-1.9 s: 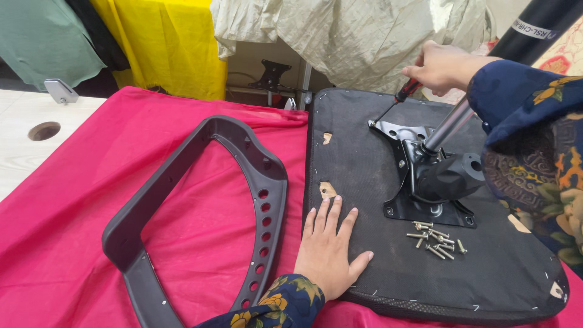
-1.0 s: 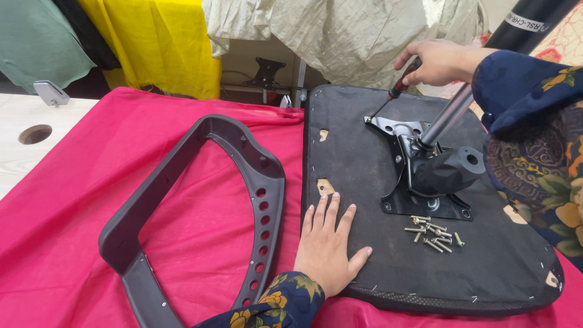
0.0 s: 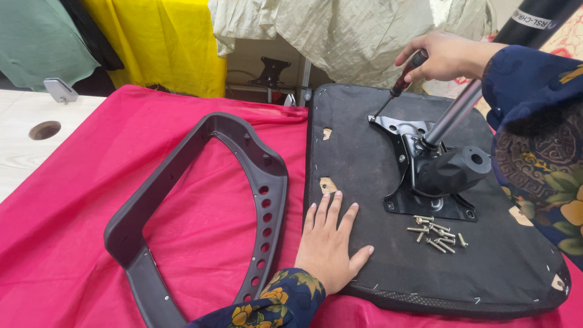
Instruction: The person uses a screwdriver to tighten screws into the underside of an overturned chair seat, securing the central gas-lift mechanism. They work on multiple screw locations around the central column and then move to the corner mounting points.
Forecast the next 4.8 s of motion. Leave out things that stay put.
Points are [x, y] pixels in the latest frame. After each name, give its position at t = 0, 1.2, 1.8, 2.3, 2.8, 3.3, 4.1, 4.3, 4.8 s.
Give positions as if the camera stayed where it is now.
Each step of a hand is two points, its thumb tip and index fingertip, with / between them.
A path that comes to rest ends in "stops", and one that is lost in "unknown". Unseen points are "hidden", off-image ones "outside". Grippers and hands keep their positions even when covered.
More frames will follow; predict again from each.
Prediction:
right hand: [407, 80]/[401, 66] [407, 78]/[409, 65] [407, 69]/[413, 63] [406, 81]/[410, 61] [408, 79]/[409, 61] [408, 87]/[403, 72] [403, 76]/[411, 60] [405, 70]/[418, 69] [405, 70]/[416, 64]

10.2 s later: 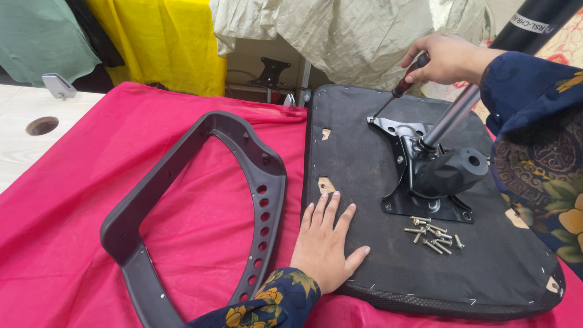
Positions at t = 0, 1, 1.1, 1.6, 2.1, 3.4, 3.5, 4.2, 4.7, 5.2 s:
right hand: [409, 82]/[408, 68] [405, 72]/[416, 68] [406, 75]/[411, 70] [405, 68]/[420, 59] [406, 80]/[406, 66] [405, 87]/[406, 71] [404, 85]/[410, 67] [409, 79]/[409, 62] [402, 76]/[411, 66] [411, 76]/[406, 63]

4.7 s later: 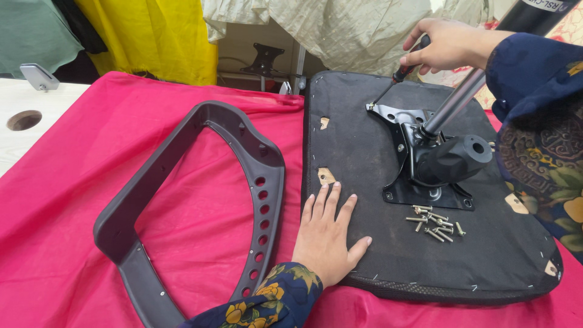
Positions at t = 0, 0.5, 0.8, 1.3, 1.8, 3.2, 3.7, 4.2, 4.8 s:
right hand: [403, 60]/[412, 50] [412, 60]/[407, 46] [410, 51]/[421, 52] [412, 62]/[411, 50] [410, 64]/[410, 46] [408, 51]/[418, 48] [410, 47]/[425, 44] [413, 59]/[412, 45] [410, 66]/[415, 48]

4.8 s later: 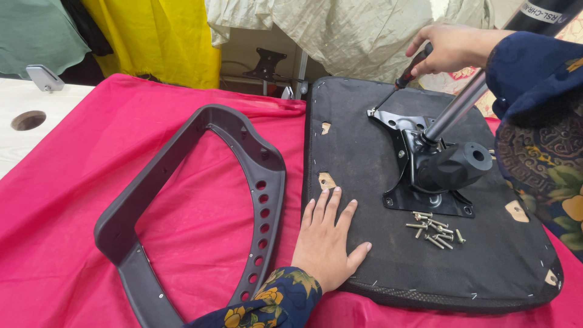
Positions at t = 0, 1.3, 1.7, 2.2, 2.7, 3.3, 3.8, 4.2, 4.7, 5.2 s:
red and black screwdriver: [403, 81] [402, 82] [401, 81] [401, 82] [402, 83] [404, 81] [403, 84] [389, 120] [372, 117] [383, 91]
right hand: [411, 73]/[416, 56] [408, 61]/[420, 55] [412, 72]/[410, 55] [414, 72]/[407, 59] [409, 68]/[404, 57] [413, 64]/[416, 48] [412, 61]/[423, 63] [393, 139]/[386, 116] [377, 143]/[379, 124] [368, 111]/[383, 111]

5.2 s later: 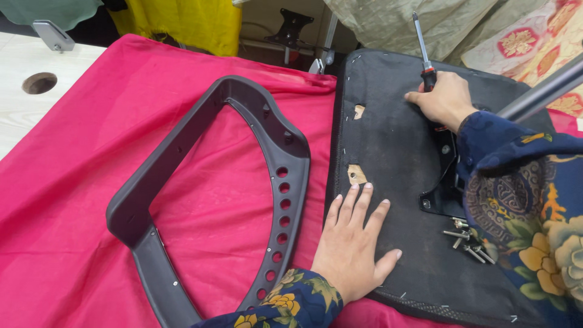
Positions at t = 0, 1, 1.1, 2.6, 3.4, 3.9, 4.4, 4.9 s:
red and black screwdriver: [428, 73] [414, 112] [417, 137] [477, 246] [482, 232] [535, 252] [521, 261] [574, 267]
left hand: [398, 253]/[383, 199] [395, 250]/[382, 197] [393, 251]/[382, 198] [396, 283]/[369, 221] [443, 253]/[463, 216] [460, 235]/[463, 224] [485, 227]/[476, 213] [545, 285]/[548, 259]
right hand: [406, 96]/[424, 97] [384, 132]/[395, 133] [385, 158]/[398, 161] [441, 255]/[455, 262] [464, 249]/[470, 246] [500, 265]/[512, 269] [498, 283]/[510, 283] [547, 271]/[544, 274]

